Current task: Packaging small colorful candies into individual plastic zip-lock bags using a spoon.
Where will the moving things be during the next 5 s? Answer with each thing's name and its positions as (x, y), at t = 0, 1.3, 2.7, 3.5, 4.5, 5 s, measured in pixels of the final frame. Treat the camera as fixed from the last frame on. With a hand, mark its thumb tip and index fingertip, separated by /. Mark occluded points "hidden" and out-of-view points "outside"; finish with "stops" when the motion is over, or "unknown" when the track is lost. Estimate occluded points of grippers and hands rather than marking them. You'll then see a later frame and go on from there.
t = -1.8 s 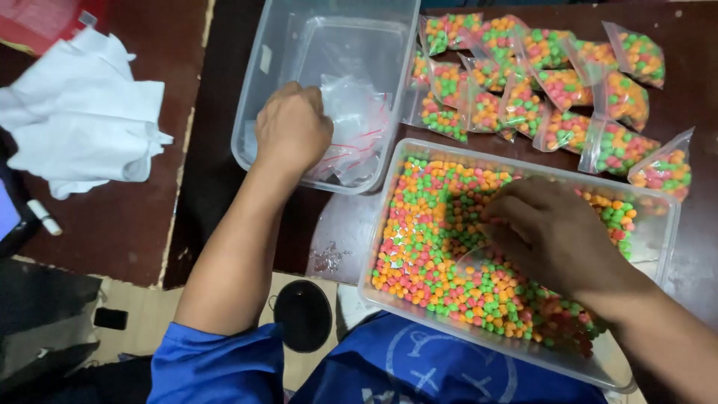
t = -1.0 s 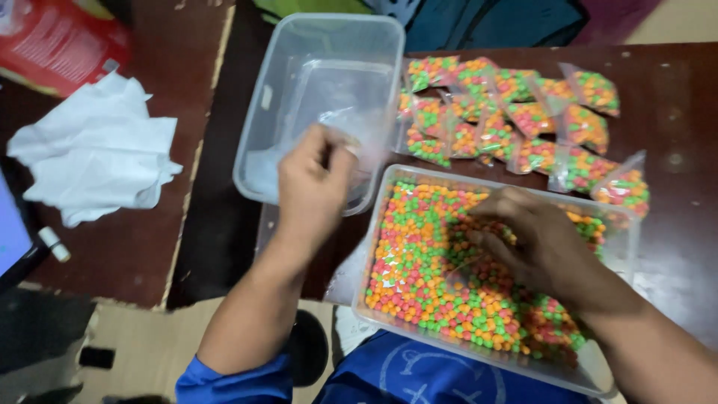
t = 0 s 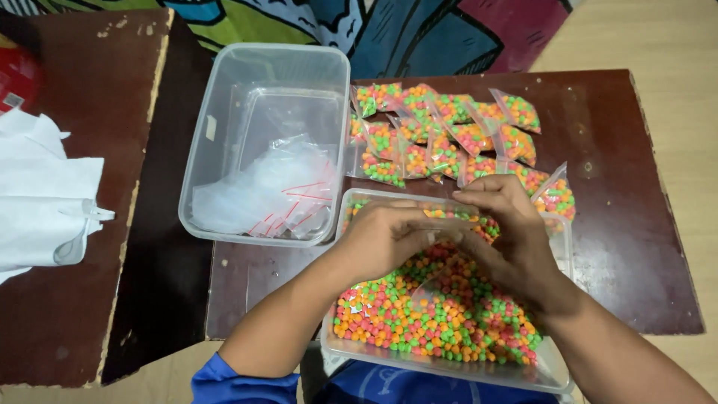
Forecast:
small clear zip-lock bag with red seal line: (447, 228) (438, 238) (430, 239) (431, 239) (413, 205) (412, 211)
left hand: (441, 239)/(439, 240) (438, 235)/(416, 243) (436, 268)/(440, 207) (434, 257)/(429, 222) (435, 236)/(421, 175) (432, 234)/(420, 179)
right hand: (451, 232)/(454, 190) (448, 237)/(450, 234) (434, 267)/(413, 254) (438, 269)/(430, 252) (455, 236)/(468, 246) (558, 323)/(555, 327)

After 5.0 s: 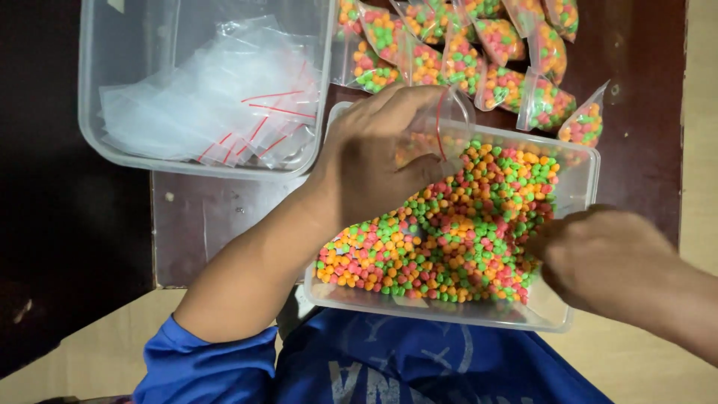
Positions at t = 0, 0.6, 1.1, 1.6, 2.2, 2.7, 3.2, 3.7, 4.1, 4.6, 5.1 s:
small clear zip-lock bag with red seal line: (435, 132) (436, 125) (436, 129) (438, 129) (437, 134) (435, 136) (434, 141) (438, 160) (441, 159) (442, 164) (440, 176)
clear plastic spoon: hidden (446, 213) hidden hidden (446, 192) (441, 208) (478, 188) (468, 149) (467, 145) (450, 165) (456, 161)
left hand: (461, 165)/(448, 88) (463, 162)/(448, 87) (461, 167)/(447, 90) (457, 168)/(446, 92) (443, 164)/(448, 94) (452, 168)/(446, 100) (442, 162)/(443, 114) (440, 193)/(438, 143) (419, 182)/(436, 148) (441, 198)/(457, 129) (450, 209)/(445, 155)
right hand: (559, 260)/(552, 263) (498, 232)/(486, 201) (483, 164)/(485, 160) (478, 165)/(467, 163) (466, 179)/(462, 179) (460, 193)/(454, 199) (510, 159)/(502, 167) (506, 136)/(502, 137) (508, 135)/(506, 137) (491, 155)/(479, 160) (496, 150)/(488, 154)

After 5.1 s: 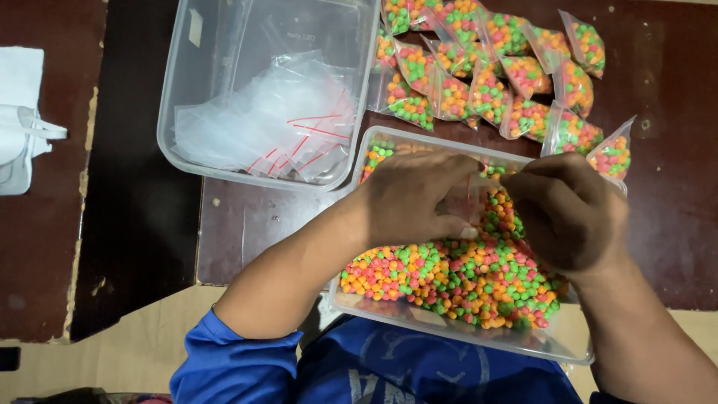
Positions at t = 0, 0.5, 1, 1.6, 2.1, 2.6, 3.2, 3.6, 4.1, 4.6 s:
small clear zip-lock bag with red seal line: (462, 201) (463, 184) (464, 193) (453, 160) (453, 159) (452, 164) (457, 178) (461, 187) (460, 189) (454, 167)
clear plastic spoon: (478, 187) (477, 186) (486, 182) (543, 163) (477, 233) (481, 226) (524, 177) (488, 181) (485, 179) (541, 156)
left hand: (470, 233)/(468, 182) (472, 214)/(477, 140) (453, 207)/(477, 165) (447, 174)/(465, 131) (466, 184)/(470, 121) (456, 187)/(470, 125) (453, 191)/(469, 149) (460, 209)/(474, 160) (463, 217)/(472, 164) (473, 196)/(468, 141)
right hand: (517, 179)/(509, 182) (523, 183)/(518, 184) (521, 179)/(520, 178) (608, 155)/(596, 153) (481, 224)/(473, 223) (504, 206)/(496, 211) (577, 159)/(564, 152) (536, 164)/(530, 171) (530, 168)/(520, 172) (612, 147)/(591, 151)

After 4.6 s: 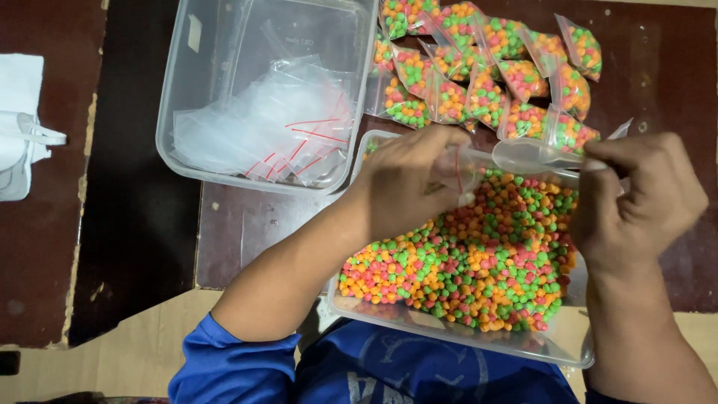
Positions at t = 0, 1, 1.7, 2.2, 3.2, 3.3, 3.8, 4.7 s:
small clear zip-lock bag with red seal line: (452, 171) (452, 164) (457, 189) (442, 153) (451, 168) (451, 170) (452, 172) (451, 180)
clear plastic spoon: (538, 159) (475, 219) (487, 178) (457, 226) (463, 236) (460, 250) (477, 248) (530, 179)
left hand: (471, 200)/(466, 146) (464, 190)/(465, 131) (451, 212)/(463, 167) (464, 176)/(459, 116) (450, 191)/(466, 135) (446, 191)/(465, 137) (451, 195)/(464, 142) (457, 200)/(465, 151)
right hand: (609, 151)/(588, 155) (509, 196)/(494, 200) (535, 167)/(527, 175) (486, 212)/(475, 208) (474, 225)/(465, 233) (475, 236)/(451, 240) (506, 213)/(488, 219) (590, 164)/(565, 165)

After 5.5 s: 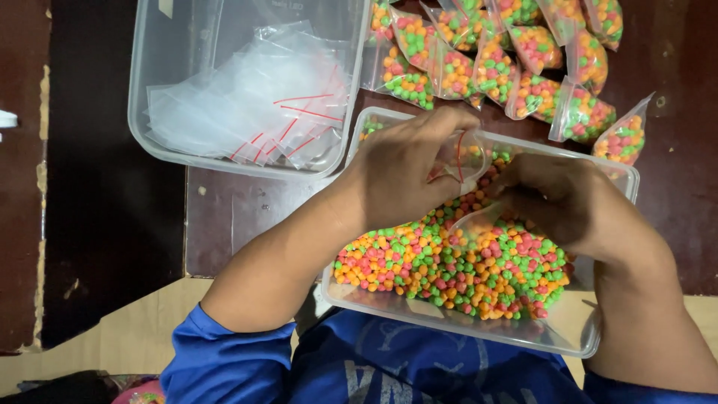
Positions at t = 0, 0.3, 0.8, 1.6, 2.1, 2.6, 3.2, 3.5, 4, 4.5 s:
small clear zip-lock bag with red seal line: (459, 159) (457, 163) (455, 175) (455, 150) (453, 150) (454, 147) (459, 162) (460, 166) (452, 172) (451, 169)
clear plastic spoon: (480, 219) (510, 207) (521, 165) (549, 159) (462, 231) (472, 216) (481, 201) (519, 202) (490, 209) (491, 188)
left hand: (456, 181)/(472, 132) (450, 182)/(471, 128) (465, 196)/(478, 150) (470, 169)/(470, 117) (457, 171)/(468, 110) (466, 168)/(465, 110) (450, 180)/(468, 132) (443, 181)/(458, 150) (450, 187)/(464, 155) (449, 190)/(461, 150)
right hand: (504, 194)/(494, 202) (545, 169)/(530, 174) (581, 141)/(569, 134) (629, 149)/(605, 144) (484, 211)/(474, 214) (483, 196)/(482, 196) (506, 173)/(521, 193) (557, 181)/(553, 196) (509, 188)/(504, 188) (530, 164)/(521, 159)

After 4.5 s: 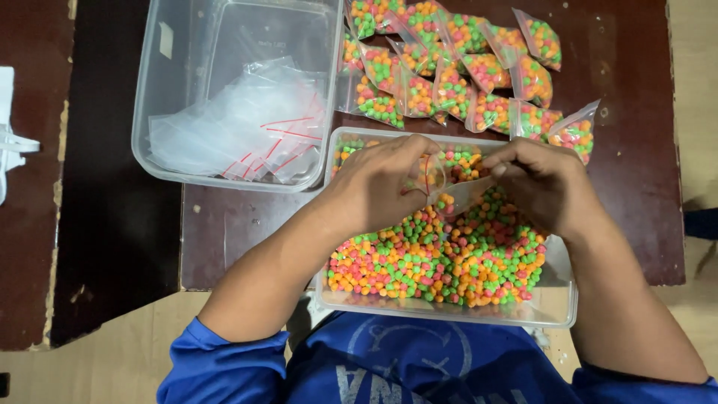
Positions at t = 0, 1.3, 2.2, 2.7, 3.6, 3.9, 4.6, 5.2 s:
small clear zip-lock bag with red seal line: (423, 176) (424, 164) (421, 166) (422, 170) (420, 156) (419, 158) (420, 162) (426, 176)
clear plastic spoon: (464, 194) (455, 181) (445, 233) (478, 174) (439, 227) (444, 220) (458, 212) (456, 165)
left hand: (423, 196)/(430, 160) (423, 190)/(429, 143) (416, 188)/(429, 142) (428, 187)/(428, 151) (427, 170)/(427, 123) (425, 177)/(429, 129) (423, 180)/(430, 133) (420, 196)/(432, 158)
right hand: (496, 171)/(488, 167) (497, 164)/(485, 169) (458, 213)/(447, 212) (514, 155)/(508, 146) (449, 223)/(436, 216) (466, 203)/(454, 205) (481, 179)/(470, 181) (506, 157)/(495, 159)

